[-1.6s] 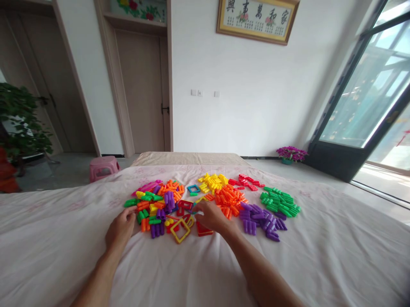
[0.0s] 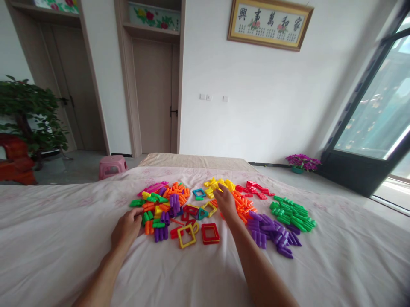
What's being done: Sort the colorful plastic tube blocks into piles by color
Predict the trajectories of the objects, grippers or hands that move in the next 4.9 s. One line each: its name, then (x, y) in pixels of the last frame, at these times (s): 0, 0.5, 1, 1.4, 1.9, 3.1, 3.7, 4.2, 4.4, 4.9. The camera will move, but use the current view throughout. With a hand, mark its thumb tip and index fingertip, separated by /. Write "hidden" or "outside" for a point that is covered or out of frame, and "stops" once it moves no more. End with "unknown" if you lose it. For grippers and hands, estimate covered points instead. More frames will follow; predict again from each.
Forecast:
purple tube block: (174, 203) (174, 203) (184, 205) (177, 210) hidden hidden hidden hidden hidden hidden
purple tube block: hidden hidden (175, 208) (165, 212) (164, 209) (181, 213) (261, 219) hidden hidden hidden
purple tube block: hidden hidden hidden hidden hidden (168, 213) (168, 213) (177, 215) (179, 218) (257, 219)
left hand: (140, 214)/(144, 211) (140, 214)/(144, 210) (151, 208)/(151, 201) (168, 211)/(169, 206) (163, 211)/(161, 204) (171, 215)/(172, 212) (166, 214)/(165, 207) (174, 217)/(169, 214) (176, 217)/(173, 218) (131, 207)/(133, 203)
right hand: (213, 192)/(213, 185) (179, 218)/(173, 207) (187, 200)/(191, 203) (184, 204)/(186, 205) (240, 204)/(235, 201) (192, 217)/(184, 212) (259, 207)/(254, 203) (188, 223)/(185, 216) (186, 221)/(182, 221) (260, 210)/(257, 209)

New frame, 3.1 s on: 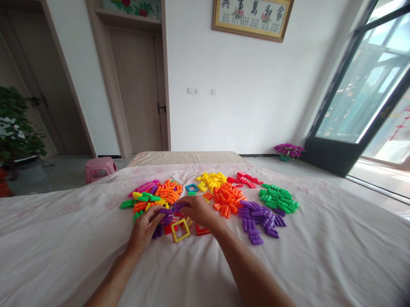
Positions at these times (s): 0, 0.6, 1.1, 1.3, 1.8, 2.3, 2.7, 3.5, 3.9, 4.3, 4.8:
purple tube block: (173, 209) (250, 207) hidden hidden hidden hidden hidden hidden hidden hidden hidden
purple tube block: (160, 211) (160, 210) (170, 212) (171, 214) (247, 207) hidden hidden hidden hidden hidden hidden
purple tube block: hidden hidden hidden hidden (164, 215) (164, 215) (161, 213) (168, 212) (169, 214) (163, 216) (195, 203)
left hand: (164, 212)/(164, 209) (158, 211)/(157, 205) (166, 213)/(162, 211) (168, 214)/(166, 215) (122, 209)/(123, 205) (134, 212)/(135, 206) (134, 212)/(136, 206) (159, 213)/(161, 213) (161, 215)/(162, 214) (158, 211)/(157, 213) (135, 205)/(138, 204)
right hand: (184, 211)/(176, 208) (248, 195)/(243, 193) (181, 217)/(177, 211) (178, 216)/(175, 216) (249, 198)/(246, 197) (179, 220)/(176, 214) (165, 219)/(159, 212) (167, 215)/(166, 212) (170, 217)/(167, 211) (174, 215)/(167, 212) (198, 204)/(198, 206)

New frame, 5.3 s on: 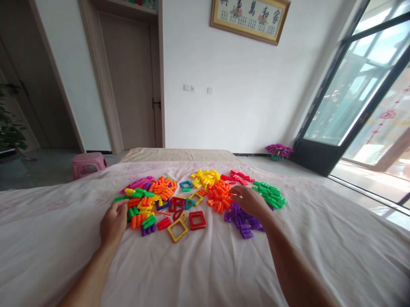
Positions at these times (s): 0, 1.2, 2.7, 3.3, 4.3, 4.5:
purple tube block: (148, 229) (152, 220) hidden hidden hidden hidden
yellow tube block: hidden (144, 217) (154, 207) (186, 189) hidden hidden
left hand: (127, 203)/(129, 201) (133, 202)/(136, 200) (152, 208)/(152, 204) (125, 200)/(128, 197) (126, 205)/(129, 202) (127, 205)/(129, 202)
right hand: (233, 197)/(229, 196) (157, 223)/(156, 220) (178, 207)/(175, 205) (189, 189)/(185, 190) (165, 199)/(164, 194) (171, 195)/(171, 195)

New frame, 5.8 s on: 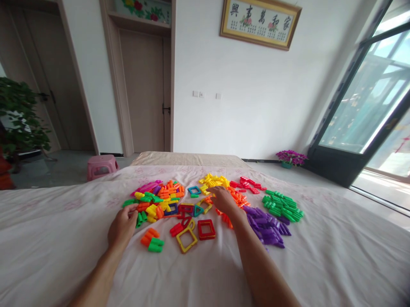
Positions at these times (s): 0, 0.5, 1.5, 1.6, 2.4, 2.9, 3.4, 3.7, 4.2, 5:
left hand: (136, 210)/(137, 206) (136, 210)/(138, 206) (136, 210)/(138, 206) (136, 210)/(138, 206) (136, 210)/(138, 206) (136, 210)/(138, 206) (136, 210)/(138, 206) (136, 210)/(138, 206) (136, 210)/(138, 206) (150, 210)/(155, 207)
right hand: (213, 198)/(207, 191) (210, 199)/(208, 198) (205, 205)/(203, 202) (206, 199)/(204, 196) (201, 209)/(196, 202) (198, 210)/(197, 194) (205, 205)/(199, 204) (191, 207)/(189, 205) (195, 201)/(191, 196) (191, 205)/(187, 200)

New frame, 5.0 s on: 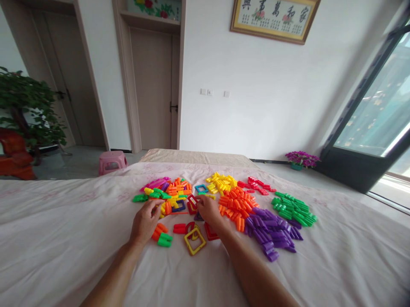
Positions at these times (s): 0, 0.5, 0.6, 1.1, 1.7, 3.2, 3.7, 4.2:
dark red stacked square tiles: (193, 204) (191, 204) (190, 204) (181, 203) (176, 204) (180, 207) (193, 203) (190, 205)
left hand: (159, 206)/(163, 203) (159, 206)/(164, 203) (159, 206)/(164, 203) (170, 206)/(170, 198) (172, 204)/(170, 200) unknown
right hand: (199, 203)/(194, 198) (192, 207)/(193, 205) (193, 206)/(194, 206) (183, 206)/(180, 206) (177, 212)/(177, 203) (180, 214)/(178, 205) (195, 203)/(198, 197) (194, 208)/(192, 203)

